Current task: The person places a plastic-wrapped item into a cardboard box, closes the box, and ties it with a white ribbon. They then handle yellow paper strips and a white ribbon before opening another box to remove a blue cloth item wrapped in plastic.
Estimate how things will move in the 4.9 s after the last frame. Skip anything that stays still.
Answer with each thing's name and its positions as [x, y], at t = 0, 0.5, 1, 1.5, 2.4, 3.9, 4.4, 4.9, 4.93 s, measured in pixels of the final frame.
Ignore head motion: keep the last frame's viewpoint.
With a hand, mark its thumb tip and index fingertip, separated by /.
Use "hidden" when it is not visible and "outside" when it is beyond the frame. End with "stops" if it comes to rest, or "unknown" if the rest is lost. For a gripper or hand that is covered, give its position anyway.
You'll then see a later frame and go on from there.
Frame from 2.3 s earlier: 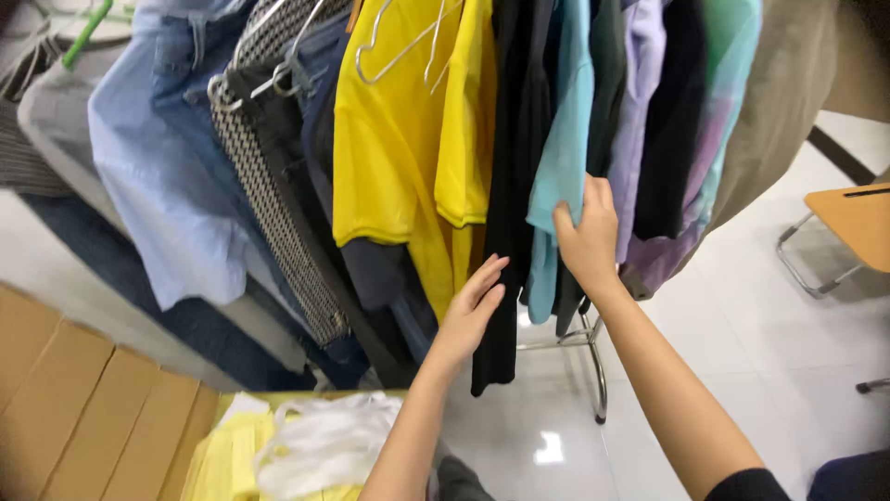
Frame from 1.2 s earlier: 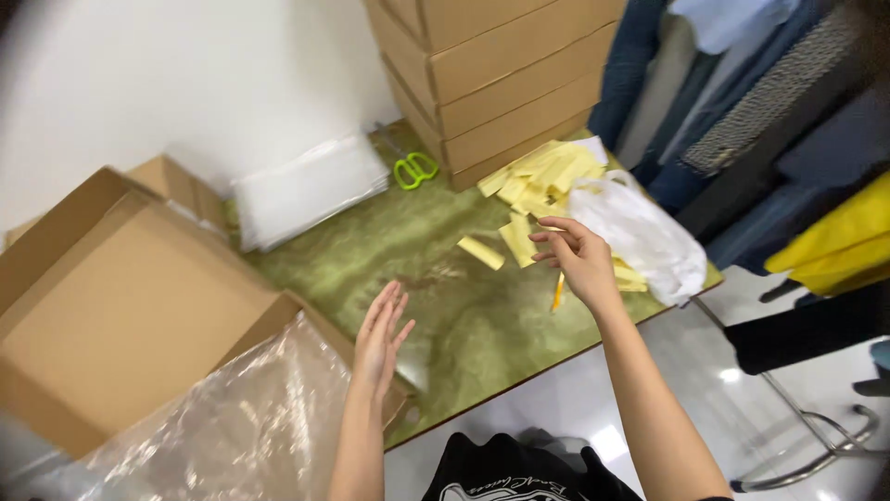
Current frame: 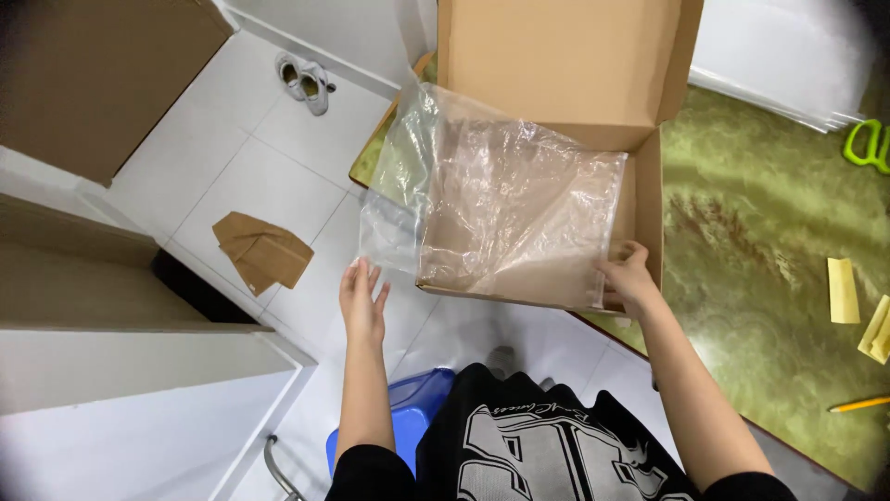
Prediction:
clear plastic zip bag: [494, 202] [503, 204] [546, 233] [549, 235] [545, 249] [534, 270] [542, 281] stops
left hand: [363, 258]/[357, 262] [339, 265]/[341, 258] [381, 288]/[384, 291] [415, 228]/[414, 235] [409, 198]/[414, 226] [559, 191]/[558, 169] [610, 201]/[602, 204] [575, 178]/[577, 187] [575, 178]/[577, 188]
right hand: [583, 260]/[626, 244] [643, 239]/[640, 223] [686, 257]/[684, 239] [688, 220]/[684, 216] [680, 206]/[674, 211] [662, 192]/[652, 194] [622, 178]/[610, 185] [583, 177]/[583, 184] [583, 179]/[584, 185]

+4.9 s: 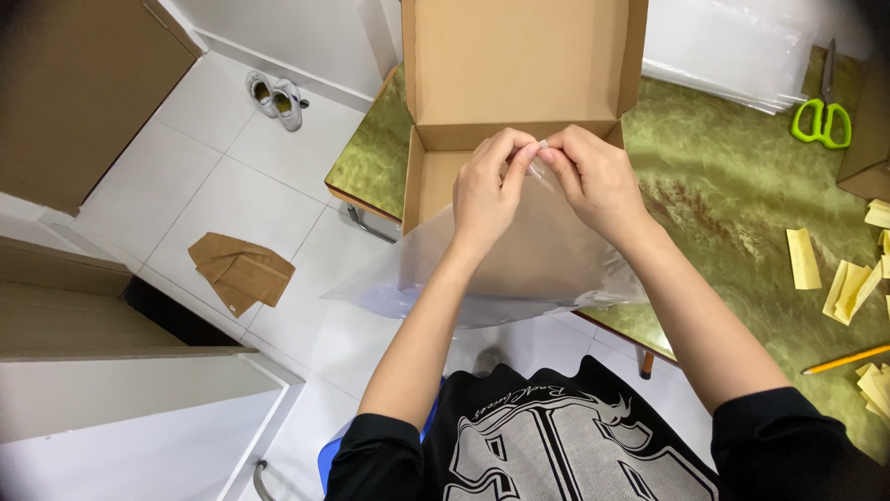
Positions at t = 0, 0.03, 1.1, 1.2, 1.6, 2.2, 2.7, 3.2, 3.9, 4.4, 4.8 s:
clear plastic zip bag: [515, 250] [515, 250] [504, 223] [489, 216] [495, 222] [495, 245] [487, 251] [488, 237] [616, 204] [713, 275] [731, 263]
left hand: [535, 146]/[538, 156] [535, 146]/[538, 156] [467, 100]/[473, 112] [395, 83]/[400, 94] [383, 102]/[381, 104] [402, 245]/[396, 245] [388, 253]/[388, 251] [359, 202]/[367, 200] [493, 179]/[482, 131] [633, 175]/[641, 175] [688, 162]/[691, 163]
right hand: [543, 149]/[545, 157] [544, 151]/[546, 158] [553, 166]/[552, 166] [584, 182]/[582, 183] [636, 158]/[630, 163] [588, 198]/[612, 189] [591, 264]/[586, 215] [625, 179]/[627, 151] [773, 175]/[830, 120] [870, 329]/outside [842, 333]/[874, 314]

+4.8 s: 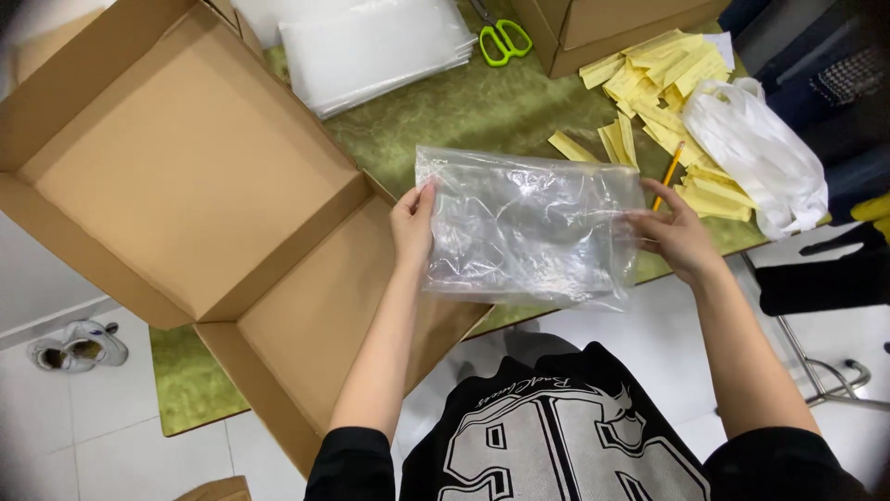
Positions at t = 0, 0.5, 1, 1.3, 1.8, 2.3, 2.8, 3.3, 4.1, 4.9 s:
clear plastic zip bag: [528, 230] [513, 180] [508, 177] [509, 174] [507, 173] [503, 174] [504, 177] [501, 175] [506, 170] [509, 181]
left hand: [431, 186]/[435, 179] [444, 154]/[422, 118] [521, 166]/[520, 132] [520, 164]/[518, 134] [505, 157]/[503, 133] [504, 159]/[489, 130] [501, 164]/[470, 118] [460, 150]/[428, 131] [465, 155]/[460, 135] [461, 160]/[438, 130]
right hand: [633, 218]/[638, 183] [596, 181]/[600, 160] [520, 164]/[518, 131] [516, 168]/[516, 139] [516, 167]/[515, 141] [517, 168]/[516, 141] [518, 168]/[517, 142] [518, 167]/[517, 142] [473, 204]/[475, 160] [584, 186]/[605, 153]

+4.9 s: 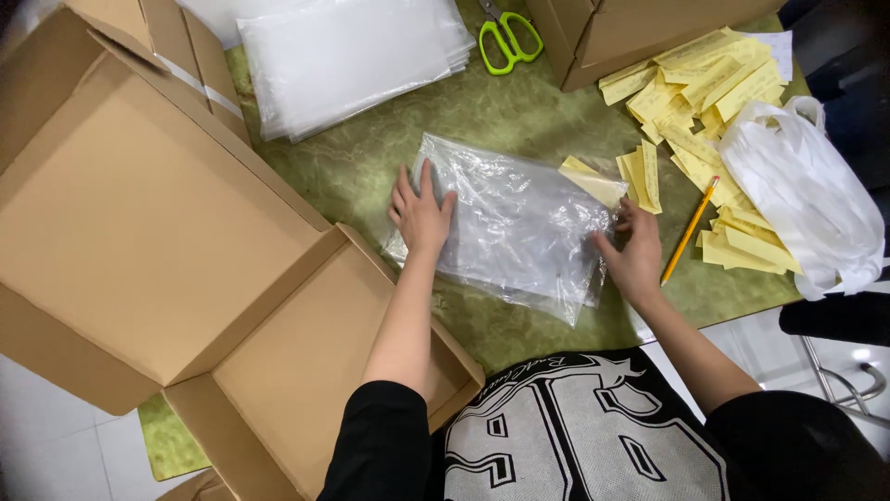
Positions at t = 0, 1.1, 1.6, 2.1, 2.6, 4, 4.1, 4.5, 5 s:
clear plastic zip bag: [508, 225] [518, 227] [514, 221] [444, 90] [337, 38] [338, 57] [338, 57] [355, 50] [357, 52]
left hand: [454, 195]/[426, 161] [419, 205]/[406, 197] [444, 188]/[442, 176] [328, 147]/[301, 120] [343, 200]/[339, 184] [387, 184]/[374, 161] [393, 184]/[381, 161] [401, 188]/[395, 167] [370, 237]/[366, 221]
right hand: [594, 236]/[623, 199] [608, 226]/[632, 199] [539, 196]/[557, 124] [506, 53]/[507, 40] [387, 53]/[390, 52] [351, 104]/[359, 133] [380, 93]/[385, 121] [413, 62]/[424, 69] [416, 74]/[416, 80]

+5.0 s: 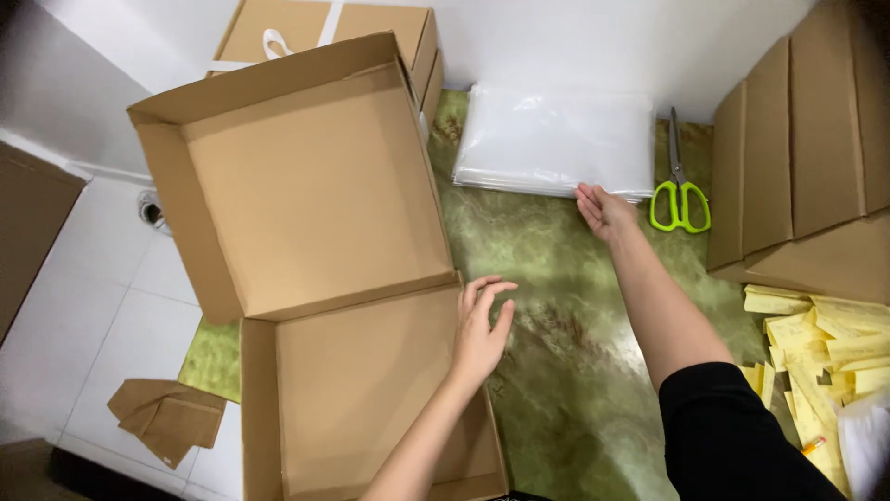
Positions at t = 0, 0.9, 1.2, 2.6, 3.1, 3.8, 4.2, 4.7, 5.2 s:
clear plastic zip bag: [556, 142] [528, 169] stops
brown cardboard mailer box: [337, 285] [352, 300] [359, 300] [389, 357] [357, 396] [399, 346] [386, 347] [373, 382] [381, 340]
left hand: [509, 305]/[514, 290] [303, 430]/[296, 417] [266, 468]/[254, 458] [162, 456]/[127, 443] outside/[180, 477] [216, 444]/[264, 405] [165, 446]/[217, 396] [46, 486]/[130, 397] [159, 434]/[129, 361]
right hand: [596, 185]/[590, 188] [430, 223]/[440, 217] [438, 237]/[446, 237] [549, 325]/[553, 300] [566, 411]/[531, 376] [535, 403]/[523, 388] [570, 413]/[537, 382] [594, 481]/[568, 412] [475, 431]/[526, 398]

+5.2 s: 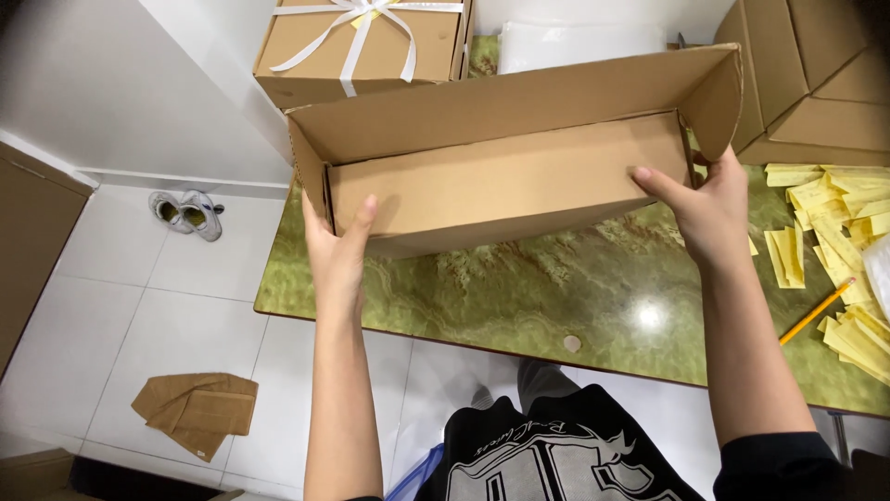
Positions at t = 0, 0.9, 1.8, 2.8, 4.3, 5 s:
brown cardboard mailer box: [512, 160] [501, 164] [502, 175] [653, 165] hidden outside
left hand: [371, 198]/[306, 180] [295, 178]/[313, 138] [342, 215]/[323, 182] [503, 261]/[476, 216] unknown
right hand: [632, 169]/[670, 137] [636, 140]/[680, 58] [659, 153]/[692, 112] [808, 219]/[848, 216] unknown

